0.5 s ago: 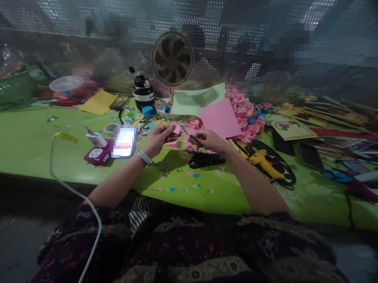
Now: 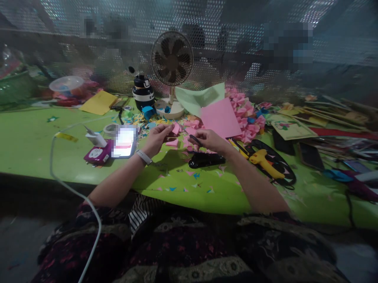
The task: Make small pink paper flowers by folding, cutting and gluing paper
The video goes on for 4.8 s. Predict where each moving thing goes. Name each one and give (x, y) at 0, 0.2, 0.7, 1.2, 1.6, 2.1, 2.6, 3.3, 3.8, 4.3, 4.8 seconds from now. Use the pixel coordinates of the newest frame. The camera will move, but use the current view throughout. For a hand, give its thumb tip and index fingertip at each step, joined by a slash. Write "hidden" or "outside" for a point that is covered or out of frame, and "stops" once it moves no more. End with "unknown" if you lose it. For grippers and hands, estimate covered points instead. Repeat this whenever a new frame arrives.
small black-handled scissors: (191, 138) (197, 134) (201, 136) (202, 141) hidden hidden hidden hidden hidden hidden hidden
small folded pink paper: (176, 128) (175, 127) (173, 129) (174, 130) (176, 131) (184, 140) (177, 134) (177, 135) (178, 135) stops
thin metal stick tool: hidden hidden hidden (191, 135) (189, 136) (190, 136) (189, 137) (189, 136) (189, 136) (188, 128) (188, 128)
left hand: (176, 125)/(173, 129) (175, 124)/(172, 129) (170, 122)/(175, 128) (176, 132)/(176, 130) (180, 134)/(178, 134) (183, 137)/(180, 138) (179, 132)/(176, 134) (179, 134)/(178, 134) (179, 133)/(177, 132) (183, 133)/(178, 134) (185, 137)/(184, 133)
right hand: (187, 141)/(196, 143) (190, 134)/(198, 138) (200, 139)/(204, 140) (203, 143)/(205, 142) (191, 147)/(192, 145) (193, 140)/(192, 138) (186, 153)/(183, 152) (188, 154)/(184, 153) (186, 148)/(184, 149) (184, 133)/(187, 131) (187, 133)/(184, 131)

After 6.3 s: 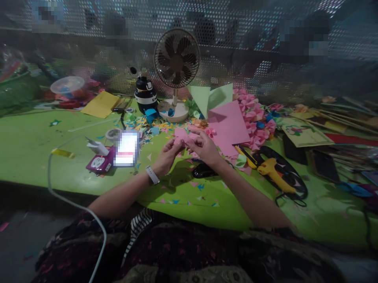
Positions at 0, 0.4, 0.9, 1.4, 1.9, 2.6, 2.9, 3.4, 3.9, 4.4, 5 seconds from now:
small folded pink paper: (183, 138) (191, 143) (191, 148) (192, 150) (193, 151) (194, 162) (193, 161) (192, 161) (192, 163) (193, 167) (195, 172)
thin metal stick tool: (194, 133) (196, 135) (196, 140) (196, 142) (195, 143) (194, 145) (194, 146) (194, 146) (195, 146) (193, 146) hidden
left hand: (185, 141)/(184, 141) (186, 147)/(185, 143) (188, 150)/(186, 151) (188, 150)/(187, 152) (190, 152)/(187, 151) (191, 162)/(188, 161) (190, 163)/(188, 161) (188, 161)/(185, 160) (194, 163)/(189, 162) (194, 167)/(191, 168) (195, 171)/(194, 173)
right hand: (185, 142)/(189, 133) (190, 147)/(191, 134) (192, 151)/(191, 140) (193, 153)/(192, 142) (193, 153)/(191, 143) (193, 160)/(194, 157) (192, 162)/(195, 162) (193, 163)/(195, 161) (196, 159)/(196, 156) (193, 157)/(192, 156) (190, 155)/(188, 155)

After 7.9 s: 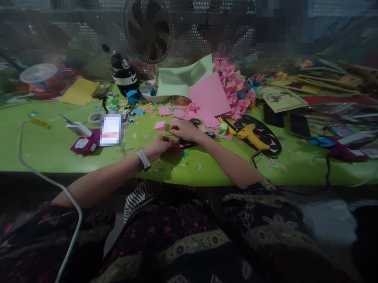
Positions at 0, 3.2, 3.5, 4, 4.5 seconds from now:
black stapler: (191, 141) (203, 135) (203, 136) (192, 140) (190, 138)
left hand: (179, 143)/(177, 143) (194, 128)/(197, 134) (192, 132)/(197, 128) (177, 143)/(178, 124) (179, 142)/(179, 120)

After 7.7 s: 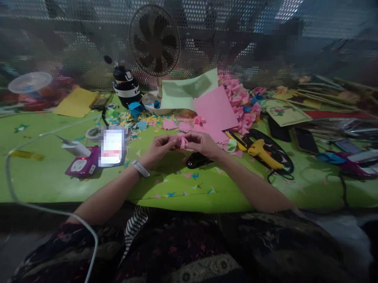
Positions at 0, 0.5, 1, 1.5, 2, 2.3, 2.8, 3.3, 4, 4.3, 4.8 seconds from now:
left hand: (180, 140)/(180, 143) (183, 141)/(181, 131) (185, 145)/(185, 134) (187, 153)/(186, 136) (184, 150)/(182, 136) (184, 152)/(184, 136) (185, 153)/(185, 139) (182, 143)/(177, 127) (178, 144)/(182, 125) (177, 144)/(185, 133) (176, 142)/(181, 139)
right hand: (184, 146)/(180, 141) (186, 148)/(180, 145) (186, 149)/(179, 143) (187, 151)/(184, 146) (183, 150)/(183, 147) (184, 150)/(184, 146) (184, 151)/(185, 151) (184, 142)/(182, 143) (185, 143)/(182, 143) (187, 141)/(186, 142) (186, 141)/(187, 136)

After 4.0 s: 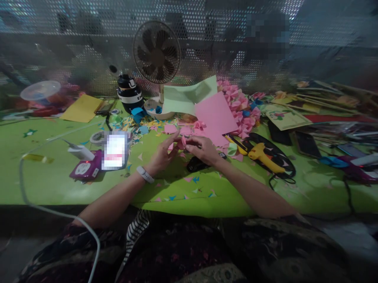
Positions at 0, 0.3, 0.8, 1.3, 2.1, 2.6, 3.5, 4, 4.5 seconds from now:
left hand: (178, 148)/(182, 130) (178, 149)/(185, 137) (177, 146)/(181, 143) (176, 144)/(179, 143) (177, 146)/(181, 145) (179, 146)/(182, 146) (180, 142)/(180, 146) (179, 150)/(182, 149) (174, 138)/(176, 140)
right hand: (185, 147)/(183, 147) (187, 145)/(187, 146) (186, 145)/(188, 140) (186, 145)/(187, 140) (185, 146)/(185, 141) (186, 149)/(184, 144) stops

